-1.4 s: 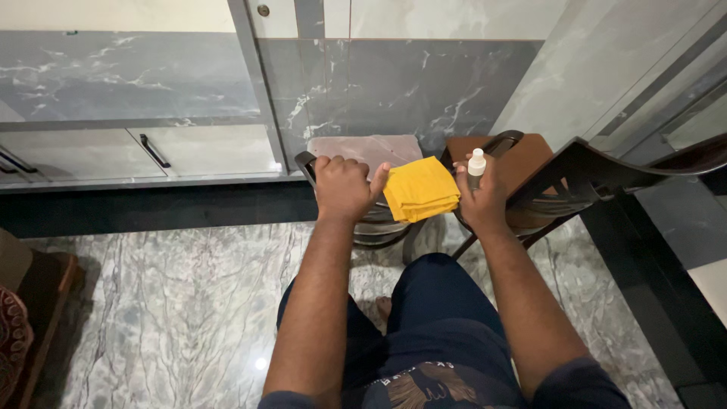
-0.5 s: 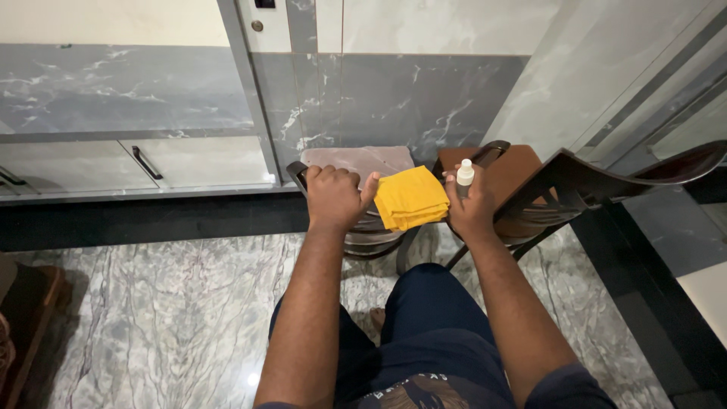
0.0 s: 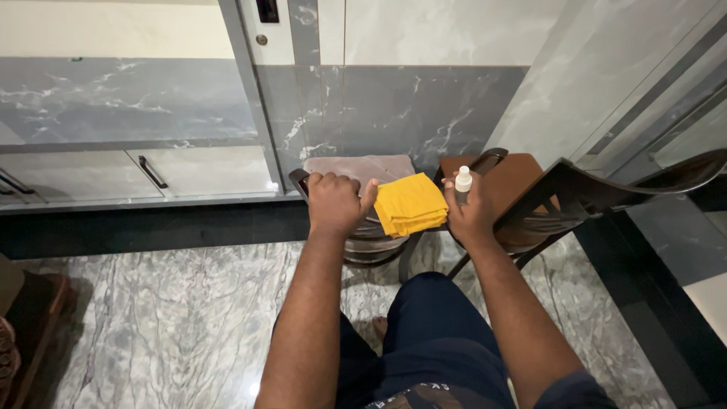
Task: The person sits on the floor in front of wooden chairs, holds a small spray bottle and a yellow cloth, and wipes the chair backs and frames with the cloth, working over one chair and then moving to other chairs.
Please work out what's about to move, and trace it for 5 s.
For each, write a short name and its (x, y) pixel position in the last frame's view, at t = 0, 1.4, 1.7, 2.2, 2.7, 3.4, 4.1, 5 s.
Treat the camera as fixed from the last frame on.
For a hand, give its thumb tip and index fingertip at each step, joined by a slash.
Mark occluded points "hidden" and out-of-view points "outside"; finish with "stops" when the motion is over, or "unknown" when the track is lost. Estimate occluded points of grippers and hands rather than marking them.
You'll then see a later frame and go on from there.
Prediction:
yellow cloth: (410, 204) (420, 202) (400, 202) (372, 190) (374, 199) (373, 202) (364, 176) (375, 186)
small white spray bottle: (462, 184) (463, 183) (462, 183) (462, 183) (462, 186) (460, 186) (466, 182) (439, 204)
left hand: (374, 182)/(352, 194) (401, 215)/(419, 183) (378, 219)/(399, 188) (358, 202)/(362, 182) (365, 211)/(367, 187) (364, 211)/(367, 187) (369, 191)/(361, 187) (363, 178)/(366, 159)
right hand: (449, 182)/(457, 174) (448, 182)/(456, 174) (448, 181)/(455, 174) (450, 182)/(457, 175) (448, 184)/(455, 176) (446, 184)/(454, 176) (445, 179)/(458, 166) (425, 210)/(439, 184)

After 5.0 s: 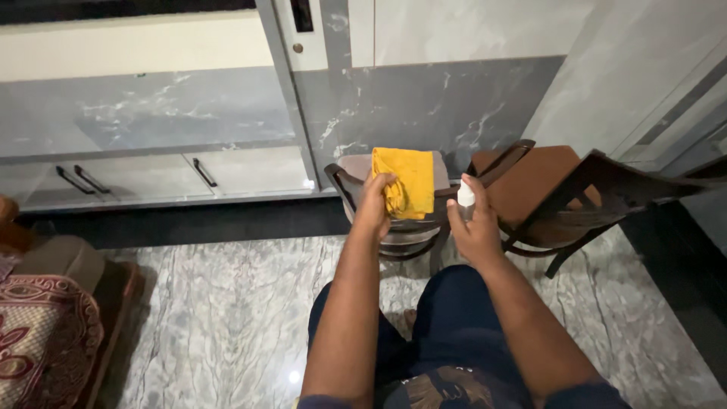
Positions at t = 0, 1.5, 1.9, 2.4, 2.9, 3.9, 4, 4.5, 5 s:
yellow cloth: (403, 182) (400, 187) (399, 207) (376, 242) (366, 244) (374, 242) (380, 241) (388, 243) (374, 247)
small white spray bottle: (466, 198) (439, 196) (435, 210) (431, 241) (425, 224) (479, 215) (490, 211) (503, 208) (430, 237)
left hand: (391, 175)/(395, 155) (379, 182)/(387, 167) (398, 198)/(394, 185) (367, 247)/(369, 233) (362, 249)/(359, 238) (370, 252)/(364, 220) (378, 251)/(365, 213) (383, 253)/(370, 204) (371, 257)/(350, 211)
right hand: (452, 204)/(466, 178) (430, 202)/(437, 175) (425, 216)/(436, 190) (425, 243)/(432, 226) (418, 228)/(417, 213) (468, 214)/(489, 199) (479, 210)/(500, 194) (490, 208)/(510, 191) (425, 238)/(434, 222)

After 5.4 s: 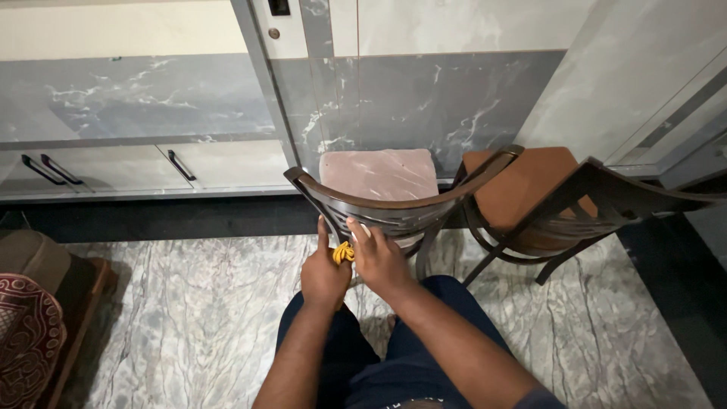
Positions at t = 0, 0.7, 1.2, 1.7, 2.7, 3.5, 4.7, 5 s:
yellow cloth: (343, 253) (356, 248) (390, 245) (400, 225) (394, 226) (392, 231) (394, 235) (412, 259)
small white spray bottle: (360, 232) (371, 235) (471, 235) (504, 231) hidden hidden (539, 199) (539, 199)
left hand: (345, 262)/(319, 216) (355, 255)/(344, 221) (386, 256)/(385, 227) (395, 233)/(393, 208) (390, 233)/(387, 218) (386, 237)/(383, 225) (391, 245)/(386, 229) (410, 270)/(411, 247)
right hand: (356, 243)/(352, 218) (368, 240)/(371, 220) (451, 233)/(466, 225) (496, 214)/(508, 210) (500, 188)/(510, 179) (513, 200)/(523, 191) (473, 239)/(477, 229) (405, 289)/(421, 260)

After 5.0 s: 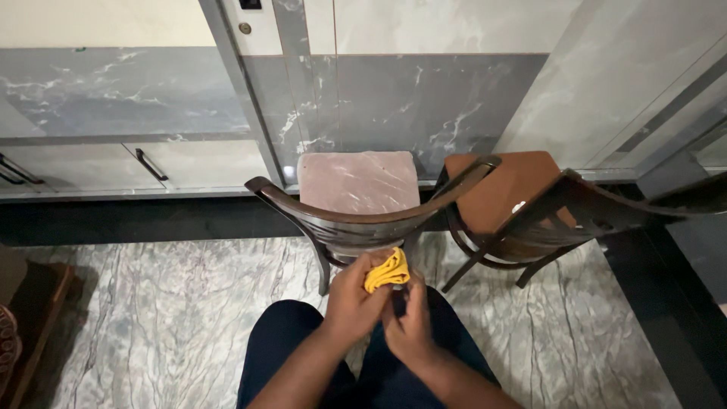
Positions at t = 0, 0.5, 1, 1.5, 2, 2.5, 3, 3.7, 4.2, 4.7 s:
yellow cloth: (387, 270) (390, 265) (380, 282) (387, 287) (463, 244) (432, 224) (423, 223) (313, 213) (295, 203) (400, 214)
left hand: (385, 282)/(387, 257) (391, 287)/(385, 240) (366, 269)/(367, 244) (354, 275)/(383, 266) (313, 241)/(305, 221) (286, 163)/(282, 173) (283, 160)/(285, 174) (231, 163)/(276, 173) (221, 161)/(272, 172) (231, 159)/(274, 172)
right hand: (381, 299)/(398, 270) (385, 291)/(394, 256) (396, 291)/(382, 270) (402, 297)/(390, 282) (458, 257)/(461, 242) (406, 239)/(431, 218) (393, 236)/(406, 215) (304, 232)/(285, 213) (287, 230)/(272, 202) (383, 239)/(380, 227)

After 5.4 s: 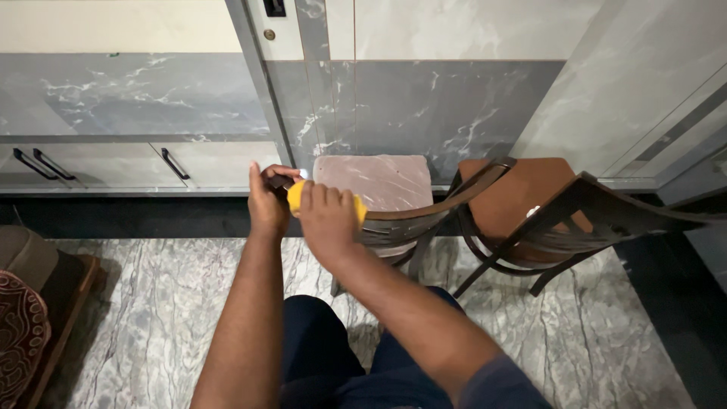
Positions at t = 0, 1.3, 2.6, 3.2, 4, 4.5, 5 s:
yellow cloth: (325, 200) (467, 190) (476, 202) (438, 222) (479, 189) (438, 202) (473, 184)
left hand: (249, 160)/(293, 171) (284, 161)/(296, 167) (408, 207)/(377, 223) (408, 203)/(377, 221) (409, 207)/(378, 217) (397, 202)/(375, 213) (392, 204)/(372, 214)
right hand: (300, 210)/(311, 180) (471, 187)/(467, 172) (486, 195)/(472, 191) (434, 221)/(465, 214) (435, 194)/(432, 196) (382, 206)/(389, 204) (441, 197)/(444, 193)

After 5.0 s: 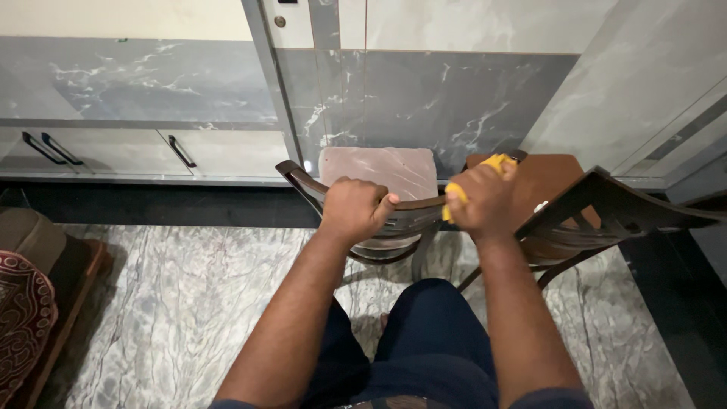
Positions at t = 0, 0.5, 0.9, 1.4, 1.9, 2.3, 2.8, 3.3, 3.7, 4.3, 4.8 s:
yellow cloth: (482, 177) (483, 179) (442, 195) (462, 189) (484, 177) (438, 194) (488, 176) (407, 197) (399, 210) (386, 214) (336, 202)
left hand: (400, 196)/(379, 205) (405, 197)/(378, 205) (402, 195)/(379, 205) (400, 198)/(378, 205) (404, 198)/(379, 204) (402, 198)/(376, 205) (397, 197)/(377, 204) (400, 197)/(373, 200) (384, 183)/(375, 190) (421, 195)/(416, 174) (407, 205)/(389, 192)
right hand: (449, 189)/(452, 186) (455, 180)/(459, 183) (392, 193)/(402, 198) (437, 194)/(441, 190) (463, 178)/(462, 182) (396, 198)/(403, 199) (484, 182)/(483, 165) (384, 219)/(399, 193) (433, 205)/(443, 172) (412, 195)/(418, 195) (429, 187)/(434, 199)

